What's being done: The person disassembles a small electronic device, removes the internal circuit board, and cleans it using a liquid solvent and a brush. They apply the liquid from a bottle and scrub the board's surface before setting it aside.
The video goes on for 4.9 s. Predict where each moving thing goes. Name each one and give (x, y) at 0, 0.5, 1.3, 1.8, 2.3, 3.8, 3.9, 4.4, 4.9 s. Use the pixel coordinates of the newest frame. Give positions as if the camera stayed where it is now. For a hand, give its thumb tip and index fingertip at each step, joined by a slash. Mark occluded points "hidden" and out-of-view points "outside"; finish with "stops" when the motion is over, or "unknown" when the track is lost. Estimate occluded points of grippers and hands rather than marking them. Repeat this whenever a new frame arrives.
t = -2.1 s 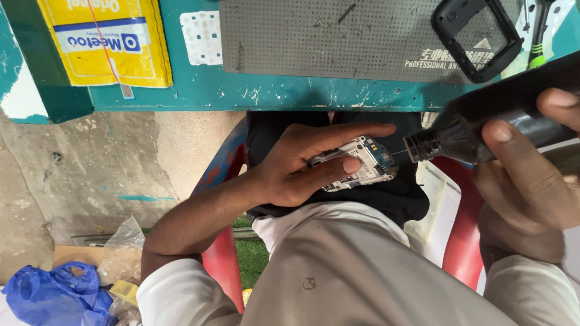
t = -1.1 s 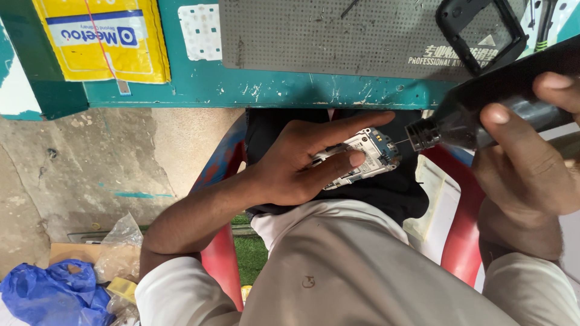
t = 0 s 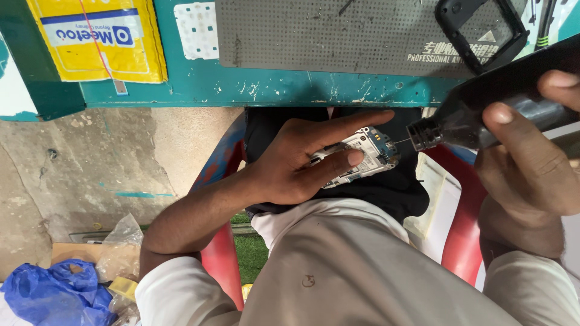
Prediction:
phone circuit board: (357, 158) (357, 158) (355, 158) (358, 157) (352, 163) (338, 138) (340, 134) (357, 123) (340, 126)
dark solvent bottle: (507, 99) (505, 100) (496, 100) (496, 94) outside outside stops
green and black toothbrush: (543, 37) (543, 37) (543, 37) (543, 37) (543, 37) outside outside (435, 93) (410, 119)
left hand: (360, 158)/(377, 117) (359, 158)/(376, 118) (355, 160)/(377, 117) (360, 158)/(383, 117) (353, 164)/(377, 119) (346, 134)/(360, 88) (345, 130)/(359, 84) (357, 124)/(366, 92) (350, 123)/(350, 102)
right hand: (493, 122)/(495, 112) (494, 122)/(491, 117) (489, 133)/(483, 119) (484, 128)/(483, 116) outside outside outside (451, 121)/(458, 81) (412, 155)/(417, 115)

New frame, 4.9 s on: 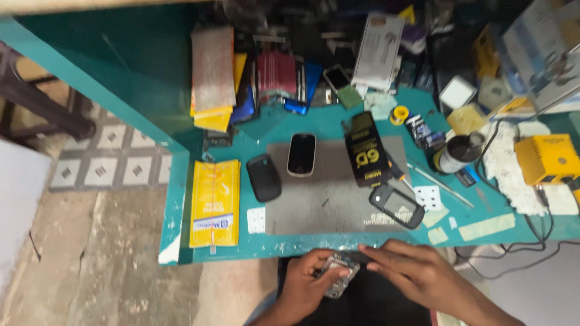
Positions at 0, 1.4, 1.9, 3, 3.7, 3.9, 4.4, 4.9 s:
phone circuit board: (338, 275) (333, 262) (334, 270) (324, 261) (330, 267) stops
green and black toothbrush: (368, 256) (368, 254) (355, 262) (368, 257) (356, 259) stops
left hand: (343, 272)/(341, 260) (344, 268)/(339, 253) (345, 276)/(341, 260) (331, 260)/(329, 252) (343, 273)/(338, 258) stops
right hand: (374, 274)/(360, 246) (369, 255)/(365, 238) (359, 263)/(351, 247) (371, 256)/(364, 242) (361, 259)/(354, 245) stops

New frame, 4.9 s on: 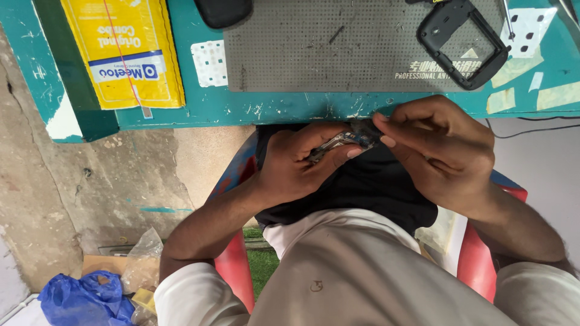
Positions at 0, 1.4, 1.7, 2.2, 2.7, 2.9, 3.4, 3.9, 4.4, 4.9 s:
left hand: (354, 155)/(351, 133) (351, 150)/(350, 133) (351, 152)/(349, 135) (351, 149)/(350, 131) (354, 151)/(353, 129) (353, 151)/(352, 130) (351, 150)/(351, 130) (347, 145)/(347, 131) (352, 145)/(347, 126) (350, 140)/(349, 121)
right hand: (386, 133)/(382, 118) (388, 131)/(375, 123) (395, 132)/(379, 123) (396, 130)/(383, 119) (393, 129)/(381, 116) (391, 132)/(380, 118) (390, 134)/(376, 123) (406, 129)/(382, 120) (413, 126)/(383, 113) (394, 125)/(375, 108)

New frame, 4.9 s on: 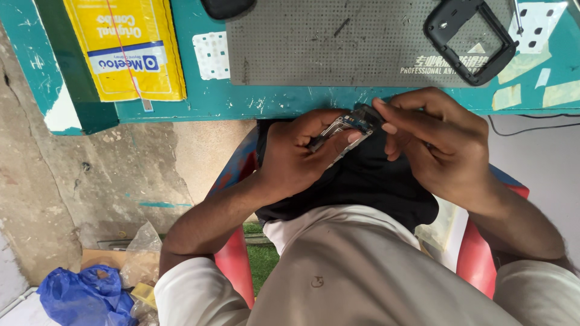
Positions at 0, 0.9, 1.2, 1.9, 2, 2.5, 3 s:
green and black toothbrush: (377, 120) (377, 123) (372, 129) (410, 140) stops
right hand: (398, 121)/(379, 104) (396, 127)/(376, 111) (399, 129)/(376, 115) (383, 129)/(383, 118) (383, 127)/(383, 122) (386, 122)/(386, 128) (386, 122)/(390, 137)

